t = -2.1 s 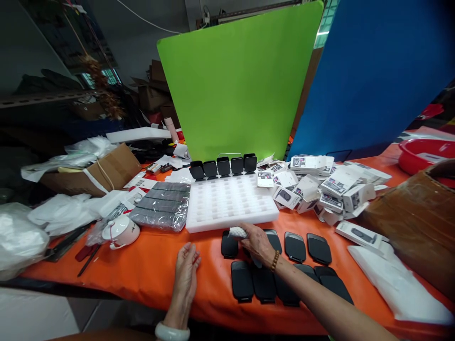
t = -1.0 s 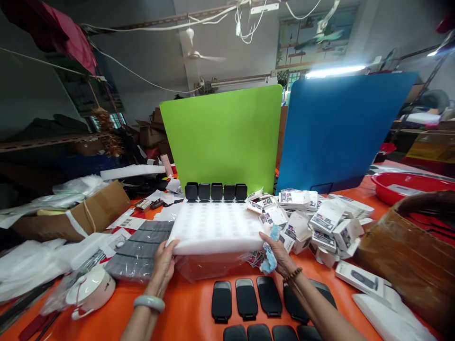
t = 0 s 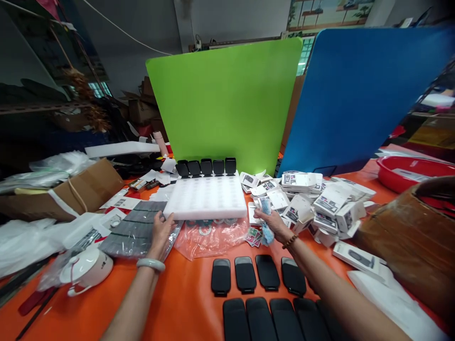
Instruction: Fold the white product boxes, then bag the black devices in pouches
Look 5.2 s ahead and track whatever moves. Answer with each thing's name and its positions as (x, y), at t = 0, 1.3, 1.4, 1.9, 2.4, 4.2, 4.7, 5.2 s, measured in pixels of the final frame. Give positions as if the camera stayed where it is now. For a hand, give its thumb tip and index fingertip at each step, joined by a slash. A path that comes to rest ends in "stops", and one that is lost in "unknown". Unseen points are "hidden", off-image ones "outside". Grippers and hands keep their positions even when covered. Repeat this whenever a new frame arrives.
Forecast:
blue and white cloth: (266, 224) (311, 273) (312, 273) outside outside (193, 271) (167, 287) (167, 287)
clear bag of grey pouches: (136, 230) (136, 230) (136, 230) (136, 230) (136, 230) (136, 230) (136, 230) (145, 236)
left hand: (174, 213)/(164, 210) (277, 284)/(273, 261) (267, 277)/(263, 256) (245, 282)/(235, 262) (250, 284)/(242, 263) (193, 339)/(202, 331) (129, 295)/(137, 281) (142, 257)/(144, 254)
right hand: (254, 211)/(256, 211) (318, 277)/(302, 265) (324, 278)/(305, 264) outside/(332, 313) outside/(328, 314) (201, 241)/(192, 246) (168, 252)/(160, 246) (158, 268)/(158, 265)

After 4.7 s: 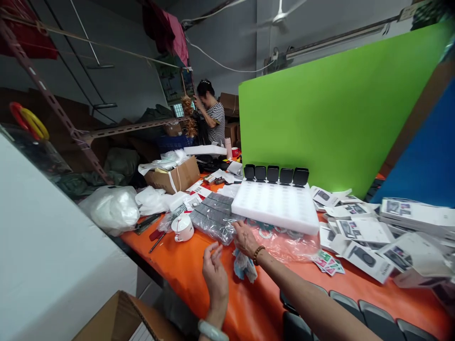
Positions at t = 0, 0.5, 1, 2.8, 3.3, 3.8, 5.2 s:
white mug: (183, 229) (183, 229) (183, 229) (188, 248) (184, 243) (177, 245) (174, 251)
white mug lid: (181, 223) (181, 223) (181, 223) (181, 223) (181, 223) (181, 223) (169, 238)
left hand: (213, 252)/(217, 245) (216, 231)/(217, 229) (209, 216)/(210, 217) (179, 232)/(181, 239) (175, 225)/(176, 227) (164, 256)/(162, 251) (167, 241)/(166, 244)
right hand: (236, 234)/(230, 227) (227, 244)/(226, 242) (237, 228)/(233, 225) (193, 251)/(189, 240) (189, 234)/(190, 237) (181, 235)/(184, 239) (169, 251)/(170, 250)

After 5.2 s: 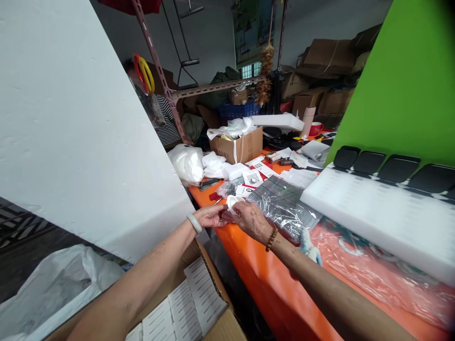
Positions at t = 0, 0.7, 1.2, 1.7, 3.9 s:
white mug: (232, 214) (236, 210) (239, 210) (239, 208) hidden
white mug lid: (233, 203) (236, 201) (237, 200) (238, 199) (228, 194)
left hand: (230, 204)/(228, 205) (232, 213)/(229, 218) (233, 213)/(231, 220) (233, 207)/(231, 214) unknown
right hand: (233, 214)/(232, 214) (238, 190)/(238, 193) unknown

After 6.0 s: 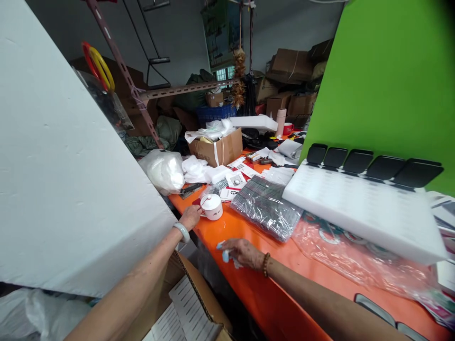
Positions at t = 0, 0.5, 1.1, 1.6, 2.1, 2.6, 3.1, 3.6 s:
blue and white cloth: (227, 253) (210, 234) (245, 268) (324, 329) outside hidden hidden outside
right hand: (226, 244)/(217, 241) (207, 257)/(206, 235) (251, 273)/(241, 273) (322, 335)/(290, 290) outside outside unknown

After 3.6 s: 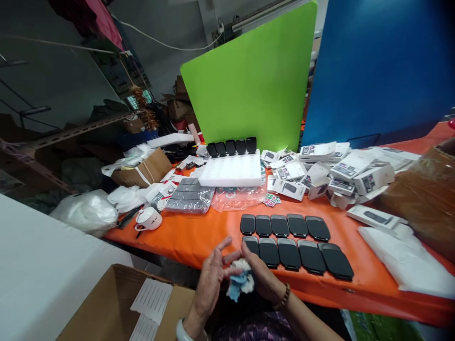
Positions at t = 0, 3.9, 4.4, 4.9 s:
left hand: (215, 248)/(230, 241) (232, 241)/(231, 251) (198, 214)/(198, 222) (181, 219)/(180, 210)

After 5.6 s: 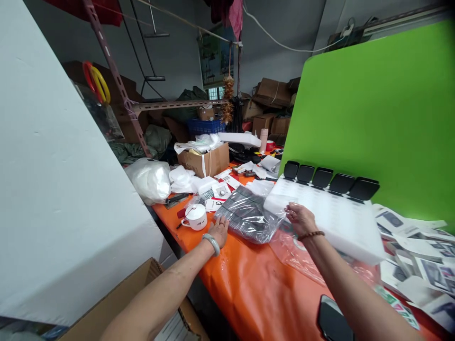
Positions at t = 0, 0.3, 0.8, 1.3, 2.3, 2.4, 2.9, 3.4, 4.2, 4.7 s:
left hand: (225, 232)/(231, 220) (236, 229)/(234, 221) unknown

